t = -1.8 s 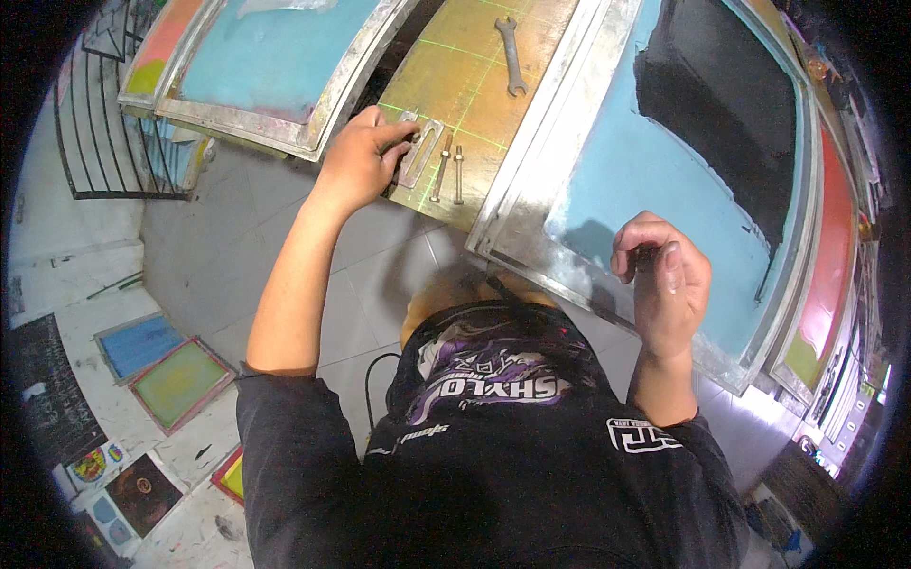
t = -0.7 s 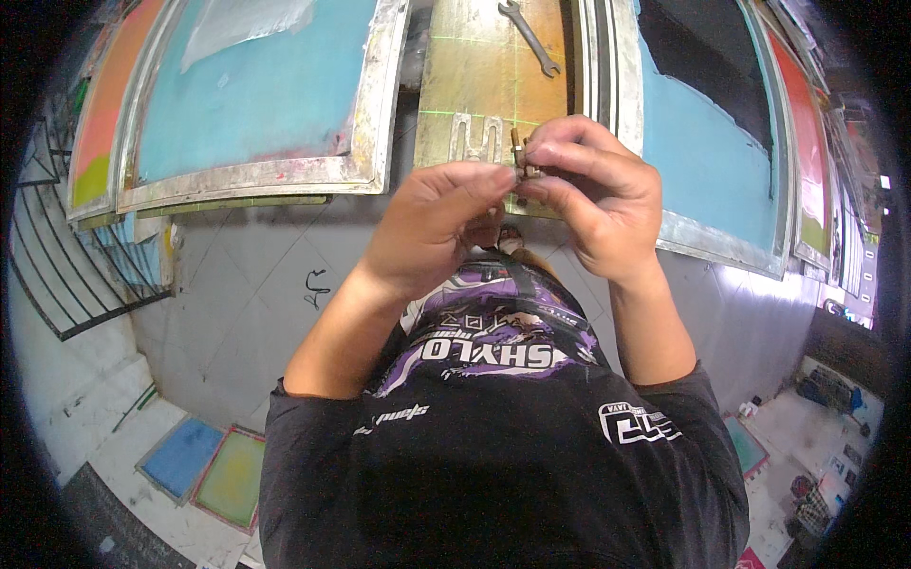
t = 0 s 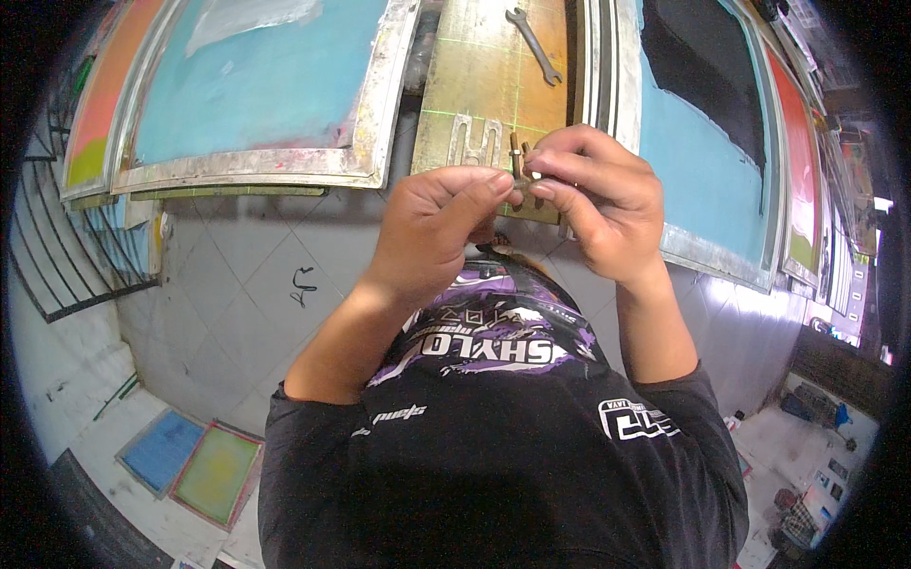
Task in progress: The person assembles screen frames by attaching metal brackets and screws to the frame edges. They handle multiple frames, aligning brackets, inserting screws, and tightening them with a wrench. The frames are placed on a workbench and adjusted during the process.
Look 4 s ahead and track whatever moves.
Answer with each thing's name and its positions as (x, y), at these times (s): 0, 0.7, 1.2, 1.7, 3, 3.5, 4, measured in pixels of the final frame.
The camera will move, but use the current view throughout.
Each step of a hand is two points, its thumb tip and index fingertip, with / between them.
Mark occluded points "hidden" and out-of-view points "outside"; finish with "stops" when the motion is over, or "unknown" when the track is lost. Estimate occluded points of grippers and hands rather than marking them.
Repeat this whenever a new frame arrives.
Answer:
small bolt with nut: (524, 179) (522, 171) (512, 162) (513, 164) (511, 146) (514, 151) (513, 160)
left hand: (500, 175)/(519, 194) (505, 174)/(514, 177) (500, 167)/(508, 169) (504, 168)/(512, 166) (496, 147)/(508, 156) (501, 155)/(514, 154) (500, 164)/(515, 164)
right hand: (543, 187)/(529, 162) (540, 180)/(523, 159) (528, 170)/(515, 146) (534, 172)/(521, 157) (537, 159)/(517, 135) (533, 158)/(518, 137) (536, 154)/(524, 140)

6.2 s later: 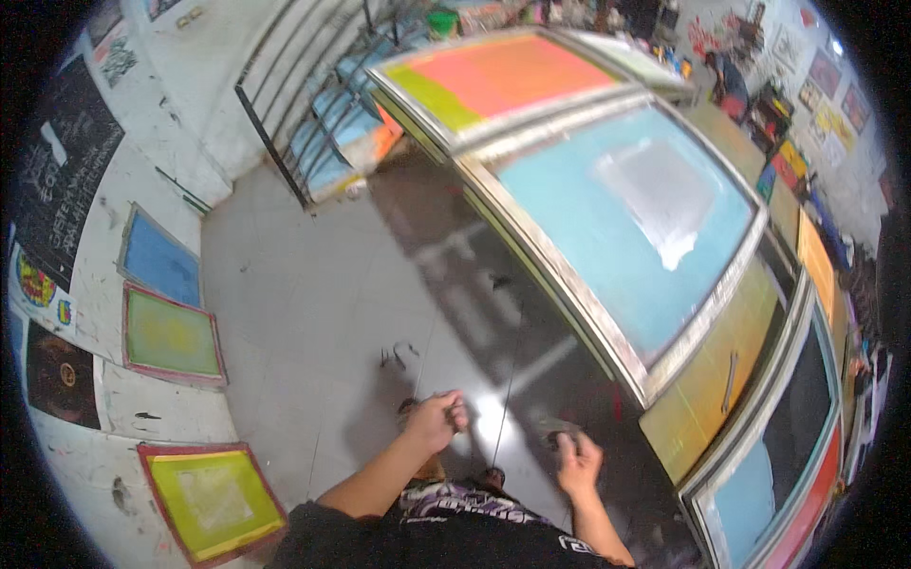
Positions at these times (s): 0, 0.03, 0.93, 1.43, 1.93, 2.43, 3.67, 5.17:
slotted metal brackets: (558, 428) (539, 418) (366, 165) (407, 103) (456, 18) (440, 19) hidden hidden
bunch of long bolts: (458, 418) (441, 404) (290, 161) (310, 99) (354, 66) hidden hidden hidden
left hand: (456, 395)/(461, 395) (437, 386)/(441, 386) (288, 159)/(293, 154) (311, 95)/(316, 97) (356, 63)/(362, 66) (441, 48)/(445, 57) (451, 113)/(452, 116) unknown
right hand: (564, 438)/(564, 430) (544, 423)/(543, 417) (366, 160)/(368, 161) (412, 98)/(412, 101) (460, 12)/(464, 17) (443, 53)/(439, 58) (576, 153)/(580, 163) outside

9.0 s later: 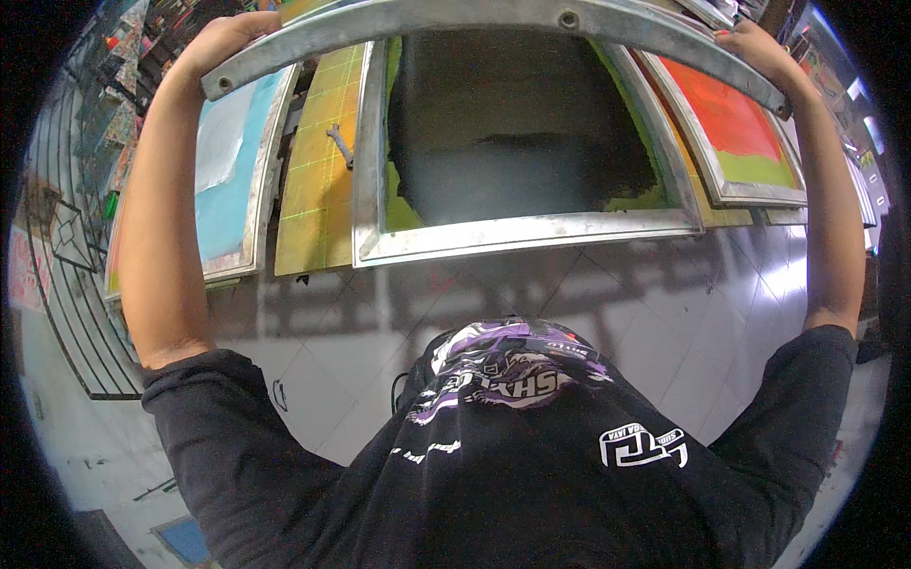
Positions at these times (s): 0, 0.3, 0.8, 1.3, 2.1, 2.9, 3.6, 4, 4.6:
open-end wrench: (340, 145) (340, 145) (340, 145) hidden hidden hidden hidden (332, 257) (281, 255)
blue screen frame with black patch: (484, 11) (466, 13) (435, 0) (324, 83) (298, 133) (275, 128) (309, 130) (314, 129) (292, 138)
left hand: (276, 31)/(275, 42) (263, 50)/(265, 57) (246, 82)/(233, 74) (204, 218)/(193, 193) (197, 238)/(192, 220) (337, 189)/(338, 172) (356, 259)/(350, 245) (340, 290)/(342, 269) (298, 276)/(293, 260)
right hand: (719, 41)/(732, 52) (712, 56)/(722, 70) (679, 40)/(682, 32) (513, 103)/(547, 69) (383, 162)/(414, 139) (354, 89)/(382, 81) (380, 139)/(407, 129) (391, 148)/(421, 133) (380, 175)/(402, 136)

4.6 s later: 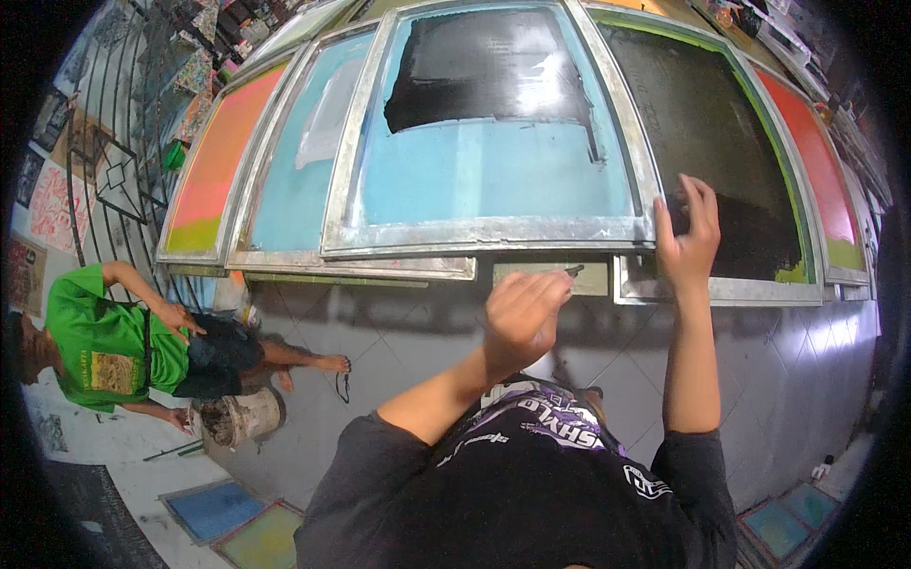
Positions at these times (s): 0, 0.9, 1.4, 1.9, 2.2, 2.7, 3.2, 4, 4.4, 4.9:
open-end wrench: (567, 273) (689, 184) (655, 188) (625, 192) (588, 222) (603, 224) (656, 210) (668, 220) (673, 157) (630, 123)
left hand: (556, 296)/(567, 279) (384, 293)/(385, 290) (428, 271)/(400, 247) (435, 256)/(403, 236) (418, 267)/(391, 249) (536, 277)/(510, 246) (454, 294)/(456, 283) (332, 250)/(313, 247) (351, 174)/(327, 178) (361, 164)/(340, 174)
right hand: (651, 209)/(676, 179) (677, 214)/(671, 237) (647, 230)/(650, 217) (636, 224)/(647, 207) (613, 248)/(623, 241) (627, 247)/(636, 246) (653, 241)/(657, 240) (657, 244)/(660, 244) (652, 167)/(673, 178) (621, 150)/(645, 153)

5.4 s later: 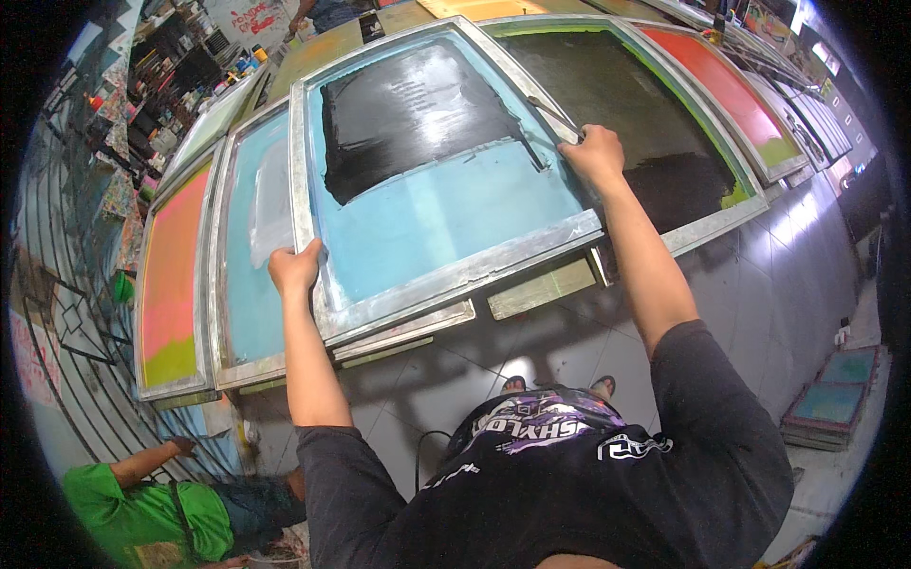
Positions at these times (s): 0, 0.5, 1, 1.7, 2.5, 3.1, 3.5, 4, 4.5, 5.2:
open-end wrench: (555, 117) (557, 132) (683, 169) (784, 307) (812, 238) (825, 188) (810, 130) (792, 120) stops
blue screen frame with black patch: (427, 164) (432, 174) (450, 165) (450, 165) (450, 165) hidden hidden hidden hidden hidden
Y-shaped socket wrench: hidden hidden hidden hidden (792, 123) (792, 123) (792, 123) (787, 122) (778, 102) (783, 103)
left hand: (317, 242)/(301, 259) (314, 245)/(297, 260) (330, 268)/(328, 266) (714, 235)/(713, 234) (794, 203)/(792, 198) (815, 175)/(814, 171) (807, 149)/(804, 145) (782, 123)/(780, 116) (772, 104)/(771, 102) (806, 154)/(797, 145)
right hand: (565, 148)/(581, 144) (564, 156)/(583, 155) (678, 184)/(669, 209) (776, 314)/(764, 333) (808, 246)/(807, 254) (824, 194)/(822, 199) (810, 134)/(809, 137) (797, 125)/(796, 124) stops

